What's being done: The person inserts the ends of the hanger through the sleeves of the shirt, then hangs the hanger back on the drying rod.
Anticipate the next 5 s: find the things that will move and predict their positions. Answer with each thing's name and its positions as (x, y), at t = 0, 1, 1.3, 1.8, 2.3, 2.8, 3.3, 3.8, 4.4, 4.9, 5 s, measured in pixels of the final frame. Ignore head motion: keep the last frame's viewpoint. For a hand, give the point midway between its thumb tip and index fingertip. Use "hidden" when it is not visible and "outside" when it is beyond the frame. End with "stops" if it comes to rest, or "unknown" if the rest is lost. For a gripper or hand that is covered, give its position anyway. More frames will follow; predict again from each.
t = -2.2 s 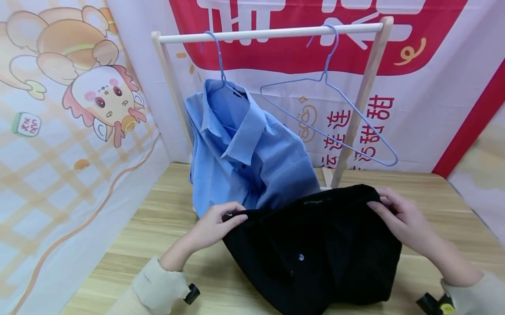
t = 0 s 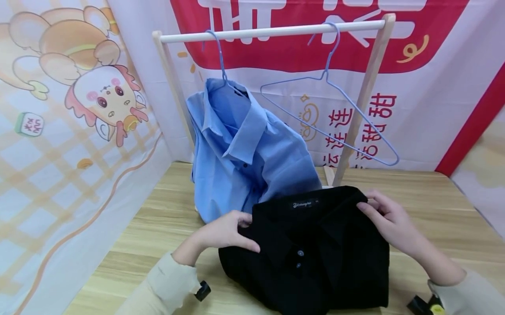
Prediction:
black collared shirt: (309, 250) (308, 241) (308, 237) (305, 244) (302, 242) (303, 246) (302, 249) stops
left hand: (255, 237) (236, 211) (236, 209) (226, 215) (224, 198) (228, 213) (256, 212) (250, 215) (244, 199) (249, 215) (244, 215)
right hand: (353, 202) (363, 195) (367, 190) (358, 188) (357, 188) (350, 193) (344, 197) (343, 197) (331, 200) (339, 214) (346, 213)

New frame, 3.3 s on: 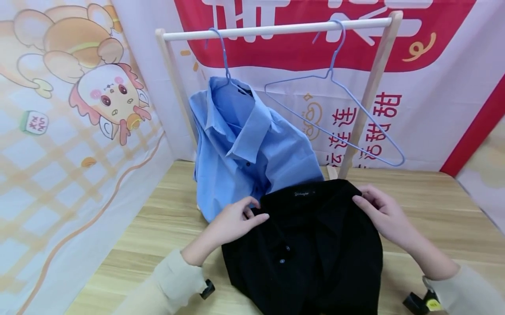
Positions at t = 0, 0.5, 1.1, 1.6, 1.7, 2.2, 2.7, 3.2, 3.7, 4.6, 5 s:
left hand: (259, 211) (253, 215) (247, 198) (252, 214) (247, 214) (232, 198) (242, 194) (243, 203) (233, 191) (242, 211) (247, 209)
right hand: (348, 197) (347, 197) (335, 200) (343, 214) (350, 213) (371, 207) (359, 220) (351, 224) (357, 200) (358, 205) (362, 206)

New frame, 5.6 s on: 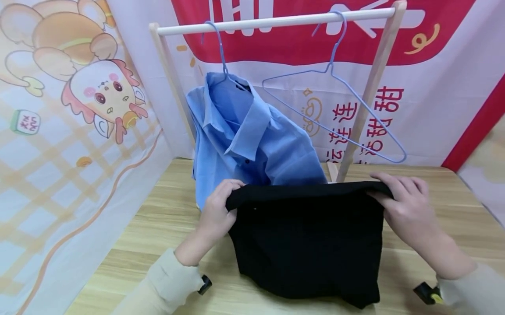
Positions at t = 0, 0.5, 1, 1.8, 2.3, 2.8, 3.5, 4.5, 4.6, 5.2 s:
black collared shirt: (306, 242) (301, 248) (300, 247) (300, 245) (301, 246) (301, 246) (299, 246) (298, 250) stops
left hand: (236, 194) (246, 208) (244, 197) (234, 188) (238, 189) (240, 194) (231, 190) (245, 193) (246, 193) (247, 198)
right hand: (367, 192) (359, 203) (358, 196) (369, 201) (364, 198) (361, 197) (367, 203) (357, 218) (357, 217) (363, 190)

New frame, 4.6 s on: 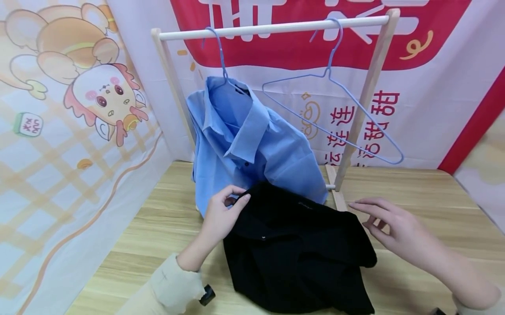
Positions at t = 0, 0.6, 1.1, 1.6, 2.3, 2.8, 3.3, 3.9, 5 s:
blue wire hanger: (330, 108) (330, 108) (330, 108) (330, 108) (329, 108) (326, 106) (337, 96) (358, 132) hidden
right hand: (354, 218) (360, 191) (384, 157) (390, 127) (355, 132) (358, 124) (371, 122) (403, 160) unknown

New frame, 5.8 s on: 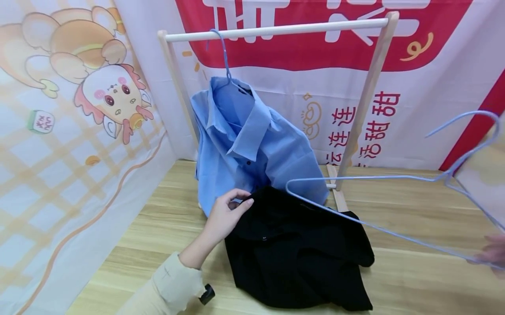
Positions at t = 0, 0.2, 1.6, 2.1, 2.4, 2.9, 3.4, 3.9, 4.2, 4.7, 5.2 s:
blue wire hanger: hidden (406, 218) (350, 224) (319, 223) (303, 223) (300, 223) (299, 221) (297, 214) (295, 207) (293, 203) (290, 204)
left hand: (249, 198) (247, 197) (236, 197) (246, 201) (249, 204) (260, 219) (244, 207) (236, 202) (234, 199) stops

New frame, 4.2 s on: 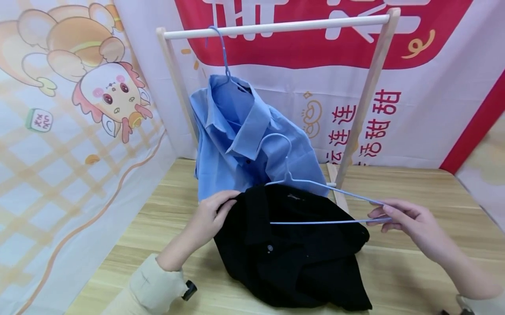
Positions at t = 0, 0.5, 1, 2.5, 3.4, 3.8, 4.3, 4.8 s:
black collared shirt: (288, 246) (287, 245) (287, 246) (303, 243) (312, 235) (307, 240) (310, 241) (316, 238)
blue wire hanger: (295, 206) (292, 201) (290, 203) (297, 210) (302, 206) (302, 209) (305, 212) (309, 204)
left hand: (234, 198) (231, 198) (230, 198) (233, 202) (236, 202) (240, 205) (242, 207) (243, 203)
right hand: (372, 206) (361, 215) (350, 226) (408, 193) (421, 179) (375, 208) (355, 218) (345, 228)

